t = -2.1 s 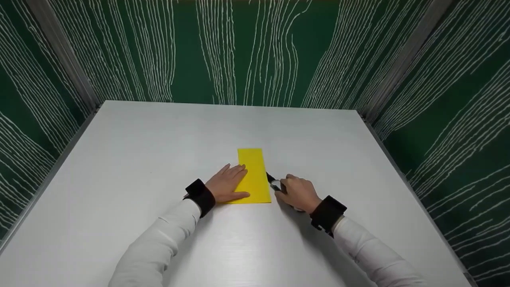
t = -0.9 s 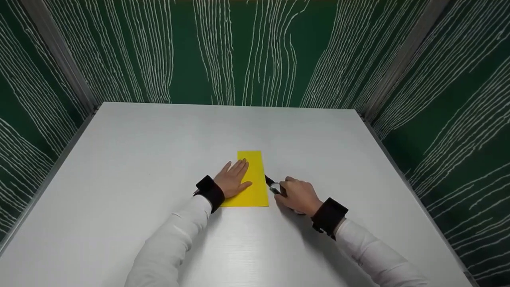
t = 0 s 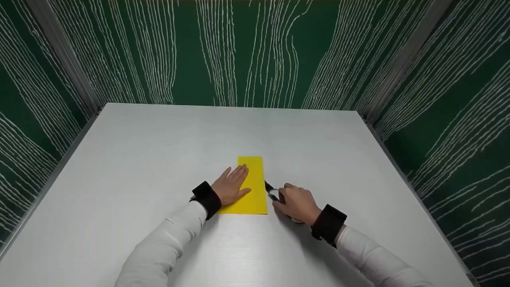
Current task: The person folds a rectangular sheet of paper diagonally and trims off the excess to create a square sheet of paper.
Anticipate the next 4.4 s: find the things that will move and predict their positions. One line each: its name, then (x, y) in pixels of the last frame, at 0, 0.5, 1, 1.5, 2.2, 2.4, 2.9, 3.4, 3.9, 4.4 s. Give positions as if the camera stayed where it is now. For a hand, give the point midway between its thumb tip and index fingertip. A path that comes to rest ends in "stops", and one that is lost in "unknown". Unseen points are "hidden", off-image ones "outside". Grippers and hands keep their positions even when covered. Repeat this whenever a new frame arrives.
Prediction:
silver and black utility knife: (279, 197) (277, 189) (275, 179) (272, 172) (271, 168) (271, 167) (287, 171) (317, 174) (331, 176) (332, 176)
right hand: (289, 202) (286, 192) (285, 183) (283, 176) (283, 171) (284, 171) (298, 174) (326, 177) (340, 178) (340, 178)

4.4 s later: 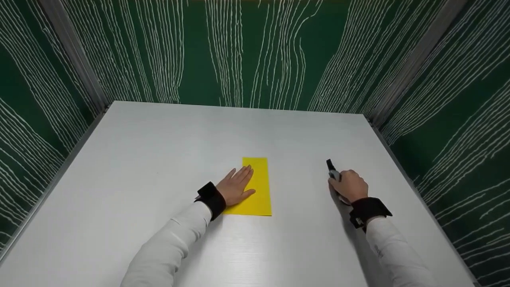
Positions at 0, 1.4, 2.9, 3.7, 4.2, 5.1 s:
narrow yellow paper strip: (257, 186) (257, 186) (256, 185) (290, 186) (299, 187) (300, 185)
left hand: (264, 179) (263, 179) (248, 190) stops
right hand: (345, 181) (259, 190) (260, 192) (295, 192) (305, 193) (290, 188)

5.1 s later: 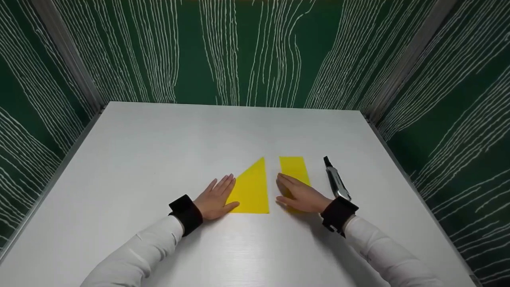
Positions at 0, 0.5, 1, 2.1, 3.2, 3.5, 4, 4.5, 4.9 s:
large yellow paper sheet: (249, 192) (249, 192) (247, 192) (245, 190) (249, 183) (252, 178) (253, 171) (249, 185) (246, 185)
left hand: (246, 190) (246, 189) (248, 193) (248, 194) (250, 187) (250, 181) (252, 179) (253, 188) (249, 189)
right hand: (288, 185) (271, 185) (270, 185) (270, 173) (258, 169) (260, 165) (267, 163) (268, 174) (272, 177)

